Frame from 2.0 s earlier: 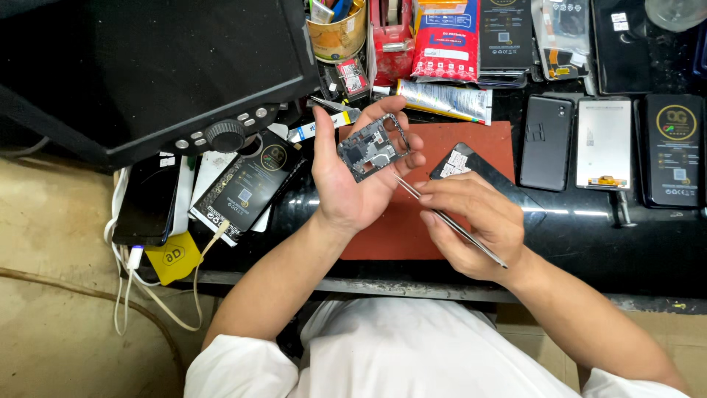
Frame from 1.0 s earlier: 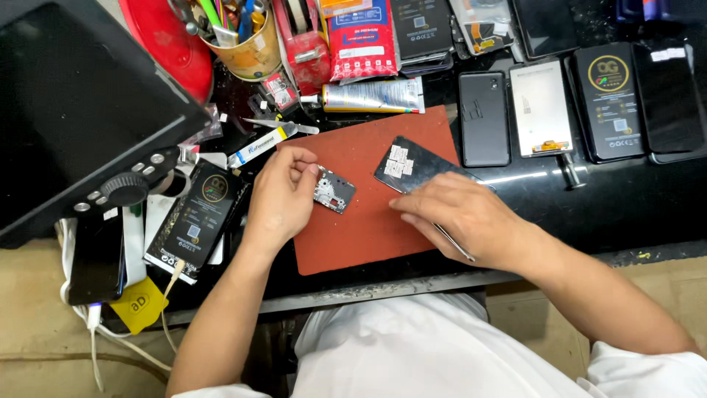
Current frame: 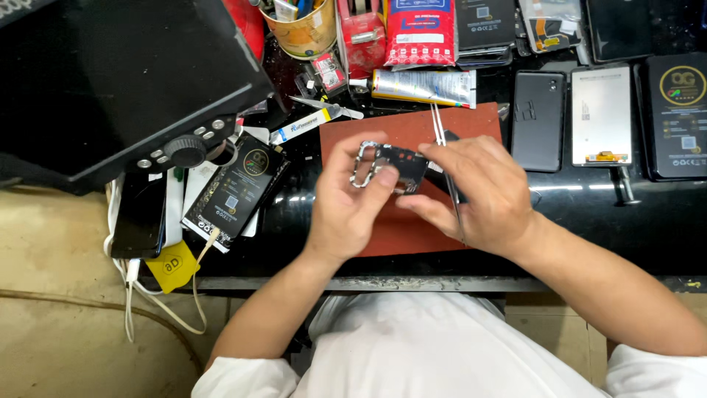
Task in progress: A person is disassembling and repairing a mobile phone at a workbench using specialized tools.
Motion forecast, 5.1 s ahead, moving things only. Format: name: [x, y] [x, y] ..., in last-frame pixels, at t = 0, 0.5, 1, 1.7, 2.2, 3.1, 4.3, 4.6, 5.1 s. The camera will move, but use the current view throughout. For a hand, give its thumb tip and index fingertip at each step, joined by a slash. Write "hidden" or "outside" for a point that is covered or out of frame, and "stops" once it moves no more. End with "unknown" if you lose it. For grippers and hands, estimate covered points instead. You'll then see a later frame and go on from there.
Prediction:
black phone motherboard cover frame: [391, 168] [387, 175] [387, 177] [389, 177] [393, 180] [395, 183] [399, 183] [393, 183] [390, 184]
long metal tweezers: [449, 171] [467, 212] [461, 213] [467, 205] [442, 190] [485, 197] [507, 208] [461, 205] [445, 202]
left hand: [384, 170]/[374, 131] [388, 173]/[384, 166] [391, 175]/[388, 170] [393, 175]/[394, 170] [394, 178]/[395, 172] [394, 180]/[397, 173] [400, 182]/[398, 179] [403, 183]/[397, 174] [397, 187]/[388, 185]
right hand: [405, 198]/[420, 149] [440, 199]/[425, 184] [435, 194]/[423, 186] [439, 195]/[428, 181] [444, 195]/[429, 194] [459, 193]/[449, 181] [478, 168]/[444, 152] [413, 164]/[410, 162] [427, 143]/[427, 139]

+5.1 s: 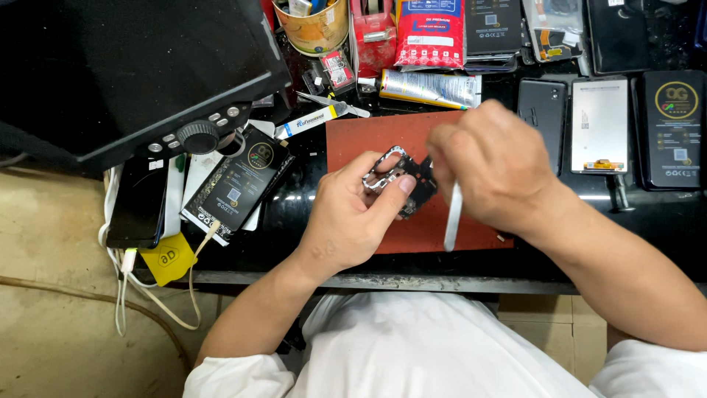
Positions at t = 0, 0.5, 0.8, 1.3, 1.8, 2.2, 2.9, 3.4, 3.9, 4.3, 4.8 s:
black phone motherboard cover frame: [401, 180] [394, 175] [390, 164] [396, 156] [400, 155] [402, 157] [405, 161] [406, 159] stops
long metal tweezers: [456, 199] [503, 190] [502, 190] [497, 187] [502, 170] [496, 186] [498, 182] [491, 179] [488, 172] [486, 169] [484, 178]
left hand: [409, 183]/[399, 181] [397, 174]/[390, 175] [359, 147]/[388, 150] [357, 140]/[390, 133] [326, 134]/[404, 126] [367, 162]/[407, 133] [368, 167]/[412, 148] [378, 157]/[415, 140] [378, 144]/[413, 132] stops
right hand: [442, 140]/[440, 137] [448, 142]/[446, 149] [458, 147]/[465, 170] [437, 173]/[434, 182] [438, 161]/[454, 188] [435, 164]/[448, 185] [439, 162]/[455, 182] [439, 155]/[452, 176] [439, 152]/[452, 172] stops

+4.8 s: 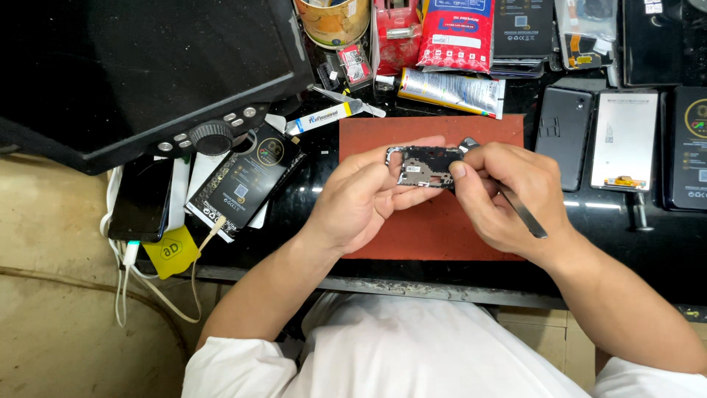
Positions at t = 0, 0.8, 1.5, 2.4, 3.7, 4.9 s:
black phone motherboard cover frame: [424, 166] [429, 152] [436, 153] [436, 154] [464, 156] [462, 161]
long metal tweezers: [509, 196] [508, 173] [521, 179] [519, 184] [569, 190] [562, 203]
left hand: [401, 158]/[436, 144] [404, 165]/[434, 126] [404, 171]/[439, 125] [411, 156]/[442, 127] [392, 163]/[399, 151] [403, 181]/[416, 162]
right hand: [459, 164]/[469, 184] [463, 151]/[468, 171] [471, 152]/[477, 172] [471, 155]/[477, 172] [506, 163]/[515, 189] [502, 174]/[508, 200]

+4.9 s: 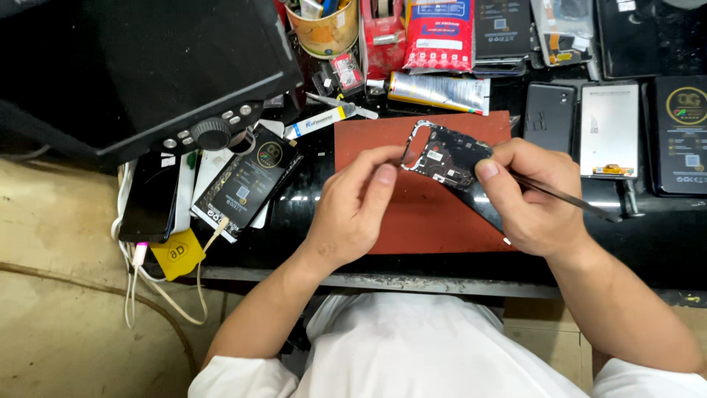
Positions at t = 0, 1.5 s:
black phone motherboard cover frame: [446, 154] [515, 78]
left hand: [389, 172]/[402, 155] [384, 180]/[385, 138]
right hand: [484, 163]/[492, 187] [554, 78]/[550, 104]

